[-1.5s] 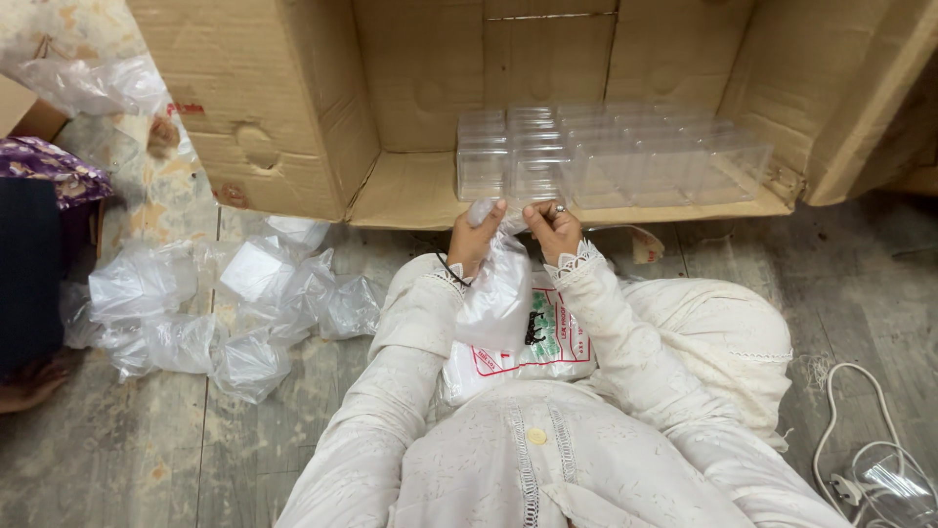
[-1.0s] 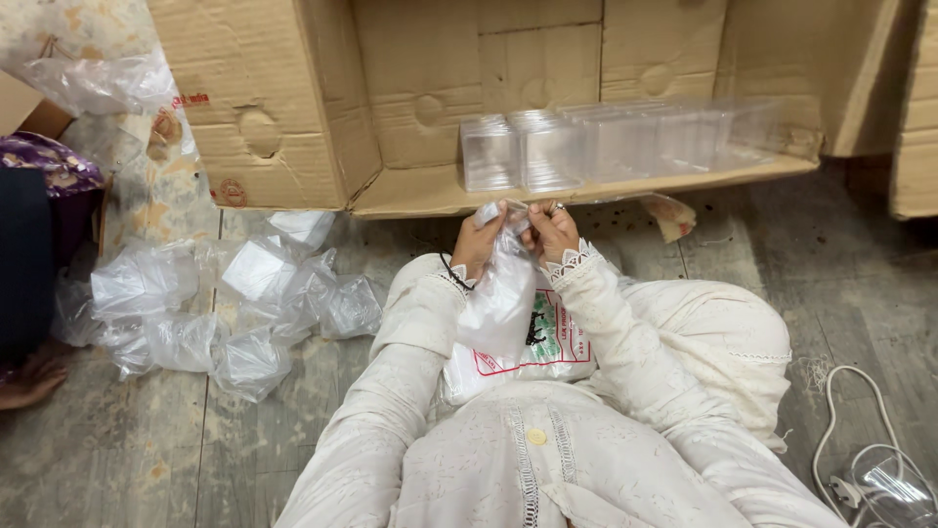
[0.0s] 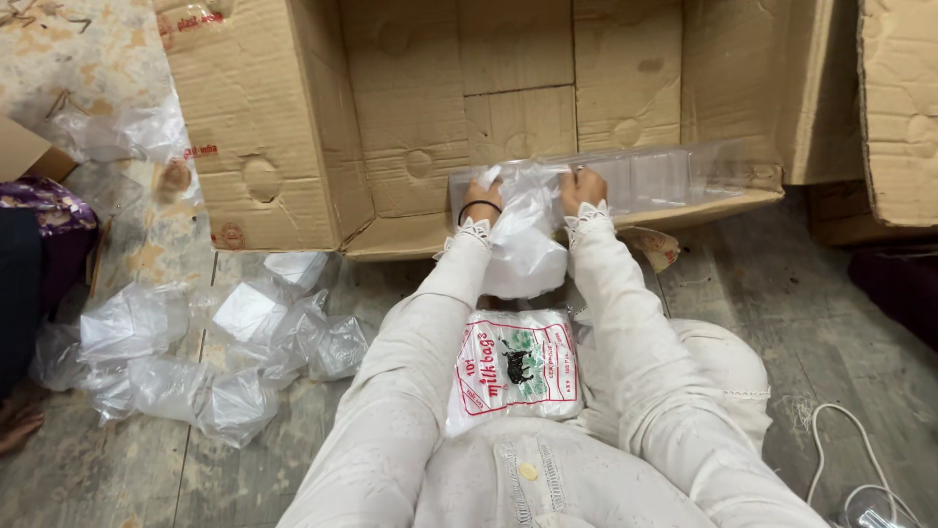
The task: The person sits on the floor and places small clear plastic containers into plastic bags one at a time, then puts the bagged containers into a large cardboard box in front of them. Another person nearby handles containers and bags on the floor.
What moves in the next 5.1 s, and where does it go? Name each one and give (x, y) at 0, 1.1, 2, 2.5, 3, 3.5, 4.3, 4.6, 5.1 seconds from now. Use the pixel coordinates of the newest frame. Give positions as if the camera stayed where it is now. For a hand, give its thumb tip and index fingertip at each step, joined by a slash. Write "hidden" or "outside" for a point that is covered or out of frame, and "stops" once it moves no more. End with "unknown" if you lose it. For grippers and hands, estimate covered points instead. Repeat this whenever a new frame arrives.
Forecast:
large cardboard box: (513, 125) (513, 125) (513, 129) (514, 135) (523, 147) (528, 140) (530, 156) stops
bunch of thin clear plastic bags: (523, 257) (356, 419) (290, 374) (366, 281) (356, 301) (362, 307) (512, 386) stops
clear plastic container: (520, 191) (371, 373) (249, 311) (248, 316) hidden hidden hidden hidden hidden
clear plastic bag: (525, 198) (371, 369) (254, 315) (252, 324) hidden hidden hidden hidden hidden
left hand: (507, 164)/(486, 170) (348, 367)/(345, 333) (249, 313)/(239, 305) (387, 262)/(374, 266) (374, 282)/(369, 272) (389, 292)/(372, 278) (501, 293)/(516, 257) (511, 282)/(519, 264) (544, 305)/(538, 294)
right hand: (555, 153)/(566, 167) (463, 269)/(470, 259) (531, 249)/(518, 225) (518, 276)/(507, 264) (540, 295)/(534, 286) (561, 315)/(560, 304) (529, 344)/(533, 309) (543, 321)/(552, 291) (569, 296)/(566, 304)

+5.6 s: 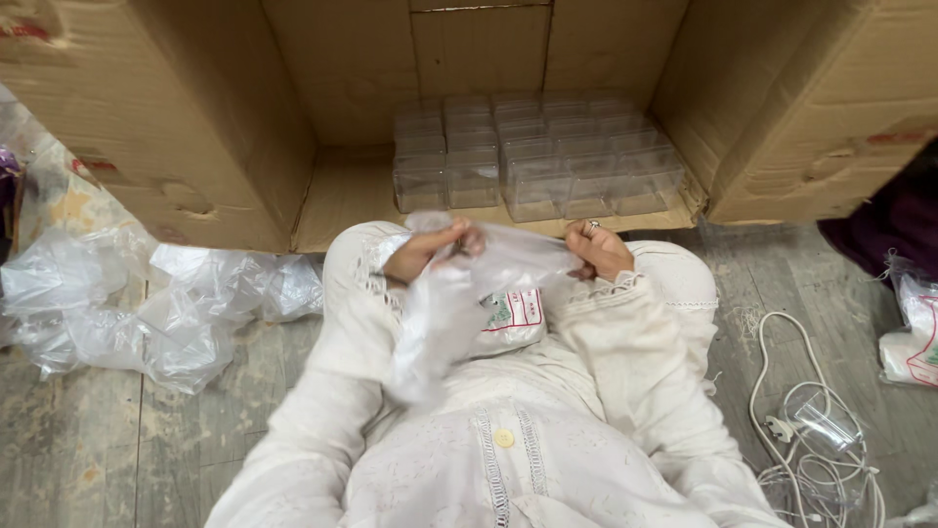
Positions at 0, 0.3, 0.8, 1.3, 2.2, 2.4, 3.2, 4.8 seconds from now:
bunch of thin clear plastic bags: (429, 323) (500, 269) (501, 287) (411, 358) (240, 335) (325, 339) (490, 229) (488, 276)
clear plastic container: (535, 195) (535, 195) (535, 210) (494, 287) (280, 328) stops
clear plastic bag: (506, 261) (534, 195) (534, 200) (498, 283) (277, 330) stops
left hand: (466, 221)/(478, 247) (509, 186)/(495, 192) (502, 207)/(480, 207) (433, 319)/(448, 289) (202, 258)/(214, 260) (333, 229)/(344, 228) (470, 165)/(482, 154) (479, 176)/(476, 176)
right hand: (567, 232)/(567, 244) (561, 185)/(567, 179) (558, 176)/(551, 190) (473, 226)/(478, 233) (524, 189)/(564, 150) (609, 186)/(668, 149) (503, 216)/(504, 216) (532, 183)/(541, 197)

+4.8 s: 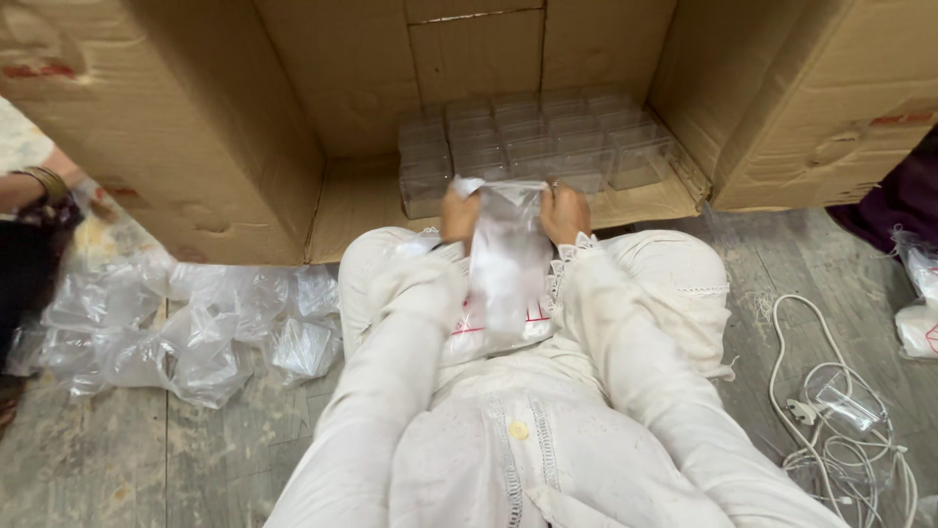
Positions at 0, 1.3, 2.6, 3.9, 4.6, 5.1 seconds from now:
bunch of thin clear plastic bags: (498, 279) (305, 410) (471, 300) (472, 327) (444, 345) (487, 283)
clear plastic container: (510, 205) (274, 293) (227, 341) stops
clear plastic container: hidden (579, 175) (501, 196) (501, 196) (501, 196) (509, 196)
clear plastic bag: (510, 235) (272, 283) (223, 347) stops
clear plastic bag: hidden hidden hidden (495, 287) (484, 270) (501, 192)
left hand: (483, 181)/(481, 181) (271, 339)/(263, 317) (475, 215)/(456, 229) (468, 246)/(477, 266) (456, 240)/(463, 251) (477, 187)/(470, 179)
right hand: (536, 184)/(546, 198) (526, 204)/(562, 170) (506, 234)/(502, 226) (540, 230)/(539, 247) (527, 238)/(530, 247) (528, 164)/(532, 169)

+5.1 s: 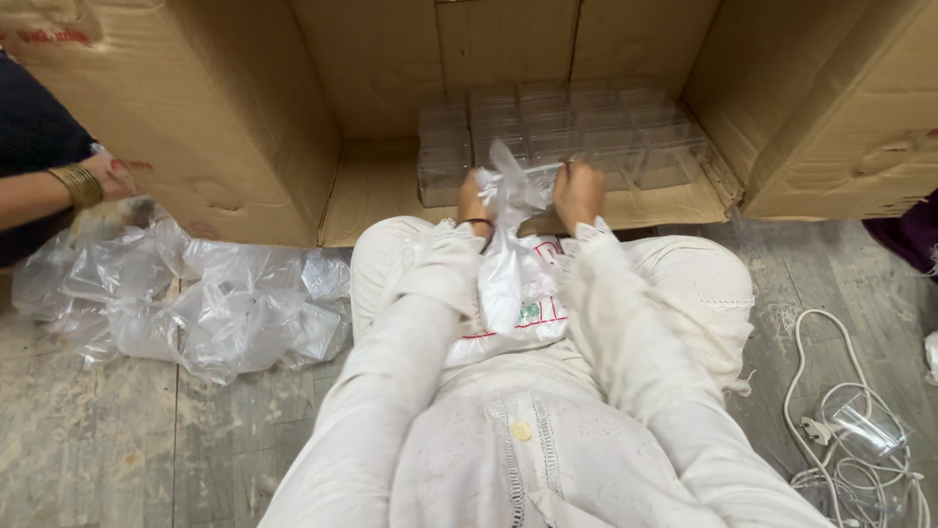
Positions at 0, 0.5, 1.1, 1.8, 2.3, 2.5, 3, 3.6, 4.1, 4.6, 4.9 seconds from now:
bunch of thin clear plastic bags: (500, 276) (491, 298) (314, 389) (419, 308) (452, 302) (462, 307) (430, 310) (424, 299) (480, 285) (390, 384) (298, 402)
clear plastic container: (528, 188) (483, 197) (299, 272) (287, 304) stops
clear plastic container: (443, 182) (446, 179) (450, 176) (497, 193) (498, 181) (498, 181) (498, 181) (498, 181) (508, 208) (460, 254) (259, 293)
clear plastic bag: (520, 183) (478, 186) (292, 276) (278, 311) stops
clear plastic bag: hidden hidden hidden hidden hidden (485, 261) (466, 248) (489, 255) (507, 226) (455, 255) (246, 290)
left hand: (496, 176)/(489, 168) (502, 201)/(504, 186) (273, 290)/(278, 294) (397, 204)/(408, 193) (458, 223)/(453, 228) (476, 235)/(472, 238) (457, 214)/(455, 212) (464, 202)/(467, 197) (483, 166)/(483, 175) (400, 301)/(418, 289) (236, 324)/(244, 330)
right hand: (550, 156)/(554, 161) (554, 183)/(556, 194) (448, 185)/(455, 145) (499, 189)/(501, 170) (501, 221)/(491, 213) (513, 219)/(510, 226) (536, 198)/(515, 194) (537, 208)/(535, 211) (539, 175)/(520, 181) (426, 224)/(429, 204) (436, 174)/(441, 141)

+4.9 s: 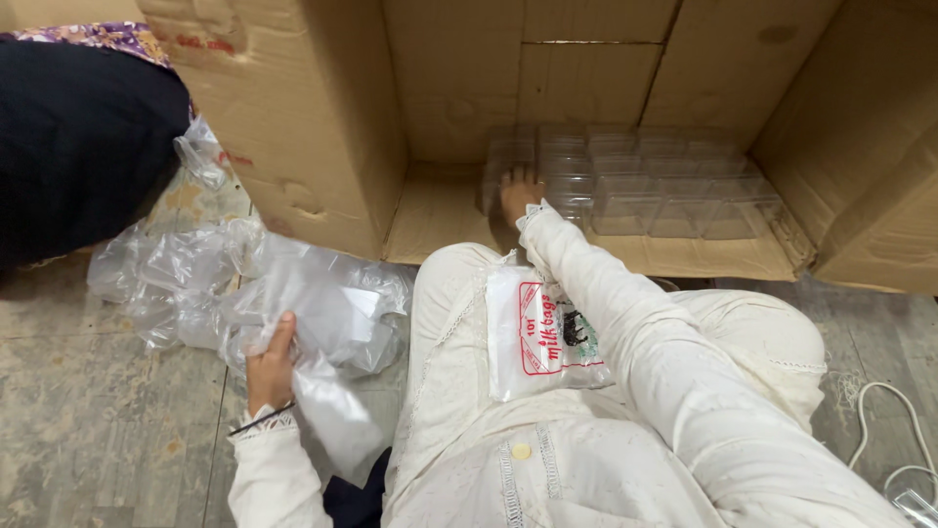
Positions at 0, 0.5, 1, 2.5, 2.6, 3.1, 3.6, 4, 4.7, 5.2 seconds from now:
bunch of thin clear plastic bags: (334, 411) (360, 350) (511, 320) (538, 286) (533, 291) (443, 409) (344, 421) (368, 361) (512, 337) (519, 338)
clear plastic container: (312, 298) (308, 306) (304, 315) (304, 315) (304, 315) (304, 315) hidden hidden hidden hidden
clear plastic container: (510, 194) (560, 233) (566, 220) (562, 224) (568, 220) (534, 322) (340, 326) (328, 306) stops
clear plastic container: hidden (510, 164) (510, 164) (510, 164) (510, 164) (510, 164) (506, 169) (532, 172) (574, 238) (574, 238)
clear plastic bag: (300, 293) (296, 308) (291, 323) (291, 323) (291, 323) (291, 323) hidden hidden hidden hidden
clear plastic bag: hidden hidden (536, 297) (559, 220) (565, 218) (524, 321) (317, 331) (319, 316) stops
left hand: (286, 325)/(292, 332) (313, 274)/(320, 259) (523, 254)/(510, 217) (541, 196)/(536, 200) (537, 197)/(534, 205) (482, 312)/(490, 313) (321, 338)/(321, 351) (277, 283)/(311, 278) (527, 243)/(513, 248) (541, 266)/(519, 265)
right hand: (493, 201)/(502, 170) (568, 235)/(574, 198) (553, 245)/(544, 243) (591, 194)/(595, 215) (588, 199)/(581, 211) (489, 241)/(500, 243) (522, 130)/(512, 146) (533, 196)/(546, 133) (555, 277)/(553, 240) (568, 269)/(563, 270)

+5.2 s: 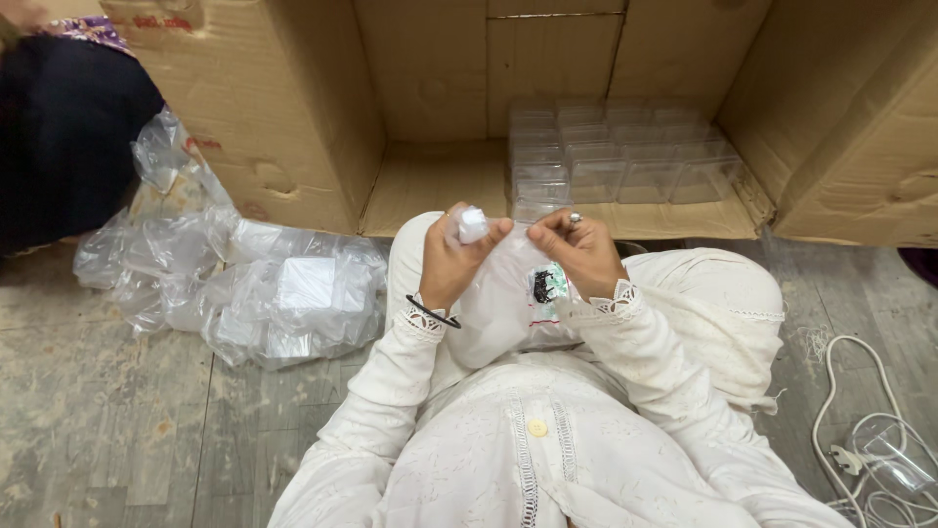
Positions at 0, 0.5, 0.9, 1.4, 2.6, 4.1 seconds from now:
bunch of thin clear plastic bags: (491, 301) (505, 319) (506, 326) (449, 316) (352, 345) (483, 313)
clear plastic container: (541, 202) (541, 202) (541, 202) (541, 202) (343, 263) (306, 286)
clear plastic bag: (516, 271) (530, 290) (531, 286) (511, 276) (336, 253) (299, 291)
left hand: (508, 229)/(488, 230) (518, 266)/(523, 260) (519, 267)/(528, 260) (491, 231)/(495, 232) (310, 266)/(320, 246) (517, 232)/(508, 204)
right hand: (536, 232)/(532, 234) (549, 239)/(546, 258) (557, 238)/(554, 248) (573, 239)/(569, 232) (490, 235)/(494, 238) (567, 223)/(563, 207)

